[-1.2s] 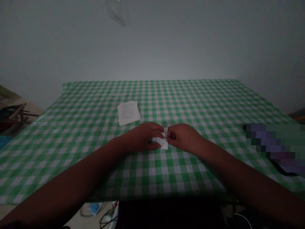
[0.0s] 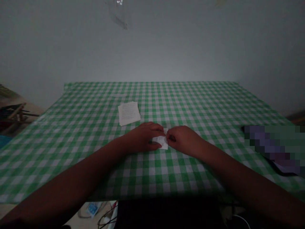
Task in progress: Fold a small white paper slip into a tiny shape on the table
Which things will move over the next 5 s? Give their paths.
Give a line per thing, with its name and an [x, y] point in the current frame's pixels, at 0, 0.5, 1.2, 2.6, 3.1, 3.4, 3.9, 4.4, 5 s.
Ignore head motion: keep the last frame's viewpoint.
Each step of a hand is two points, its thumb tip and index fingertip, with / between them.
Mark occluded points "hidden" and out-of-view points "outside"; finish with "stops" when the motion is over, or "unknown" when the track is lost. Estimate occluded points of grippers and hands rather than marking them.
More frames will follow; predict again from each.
small white printed paper slip: [161, 141] [161, 140] [161, 140] [160, 139] stops
left hand: [160, 147]/[166, 139] [160, 148]/[167, 138] [160, 148]/[166, 137] [156, 143]/[160, 135] [157, 142]/[161, 134] [157, 140]/[162, 129] [155, 133]/[156, 132] [156, 139]/[161, 134] [157, 142]/[160, 140]
right hand: [168, 140]/[170, 143] [171, 148]/[173, 154] [167, 132]/[166, 134] [169, 140]/[166, 136] [166, 135]/[165, 131] [167, 132]/[167, 133] [166, 131]/[165, 133] [167, 137]/[164, 139] [167, 140]/[163, 142]

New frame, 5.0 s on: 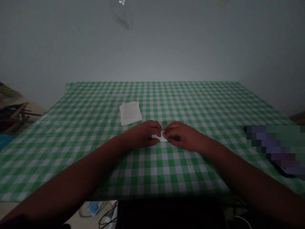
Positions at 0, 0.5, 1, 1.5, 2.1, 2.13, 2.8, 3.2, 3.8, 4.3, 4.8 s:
small white printed paper slip: [161, 137] [162, 137] [162, 137] [161, 137] [160, 130] stops
left hand: [159, 141]/[161, 139] [159, 143]/[162, 141] [160, 144]/[162, 142] [159, 142]/[163, 139] [157, 135]/[160, 132] [157, 135]/[160, 132] [158, 136]/[160, 134] [158, 136]/[160, 135] [158, 137]/[159, 137] stops
right hand: [169, 140]/[165, 142] [168, 137]/[165, 139] [168, 139]/[166, 140] [167, 141]/[164, 136] [171, 143]/[166, 139] [171, 143]/[165, 139] [169, 150]/[164, 136] [169, 150]/[164, 136] [173, 139]/[169, 139] [175, 142]/[166, 135] [175, 139]/[168, 137]

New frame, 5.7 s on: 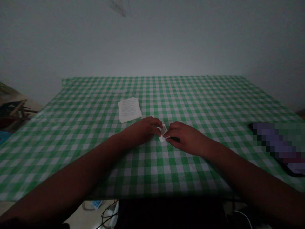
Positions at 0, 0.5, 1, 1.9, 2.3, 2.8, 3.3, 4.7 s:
left hand: [154, 133]/[161, 138] [155, 133]/[161, 138] [150, 133]/[158, 137] [157, 139]/[157, 139] [159, 141]/[158, 138] stops

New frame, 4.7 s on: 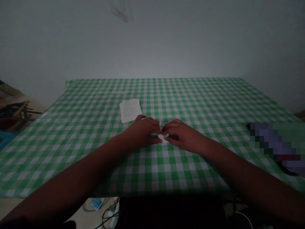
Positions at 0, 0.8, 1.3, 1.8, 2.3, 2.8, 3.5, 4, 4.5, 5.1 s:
right hand: [166, 140]/[161, 138] [165, 141]/[162, 137] [170, 140]/[163, 137] [168, 141]/[164, 140] [168, 134]/[167, 129] [167, 130]/[165, 128] [163, 143]/[164, 136] [170, 134]/[171, 129] [170, 133]/[170, 133] [171, 132]/[173, 133]

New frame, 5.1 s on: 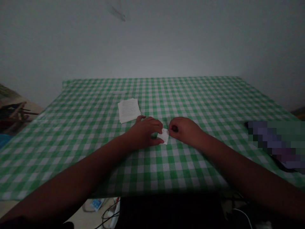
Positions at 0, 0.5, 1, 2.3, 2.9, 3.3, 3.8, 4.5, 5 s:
right hand: [170, 131]/[171, 132] [168, 141]/[169, 144] [169, 138]/[171, 141] [169, 143]/[169, 145] [170, 130]/[172, 132] [169, 131]/[172, 133] [169, 134]/[171, 136] [172, 127]/[172, 130] [166, 128]/[166, 129]

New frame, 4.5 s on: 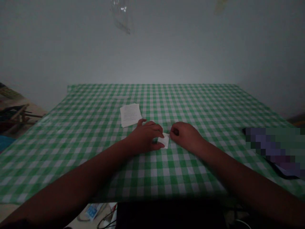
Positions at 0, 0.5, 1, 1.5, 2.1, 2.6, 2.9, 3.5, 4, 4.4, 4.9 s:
left hand: [162, 147]/[164, 140] [163, 144]/[164, 135] [163, 144]/[163, 135] [163, 144]/[163, 136] [162, 144]/[164, 135] [163, 144]/[164, 135] [162, 143]/[164, 136] [157, 141]/[162, 135] [153, 142]/[163, 144] [159, 148]/[162, 143] [158, 145]/[165, 145]
right hand: [172, 132]/[173, 135] [167, 132]/[167, 134] [167, 134]/[167, 136] [169, 145]/[169, 148] [167, 131]/[166, 133] [167, 136]/[167, 139] [168, 143]/[169, 146] [169, 146]/[170, 150] [168, 142]/[164, 143] [171, 148]/[168, 151] [171, 142]/[170, 143]

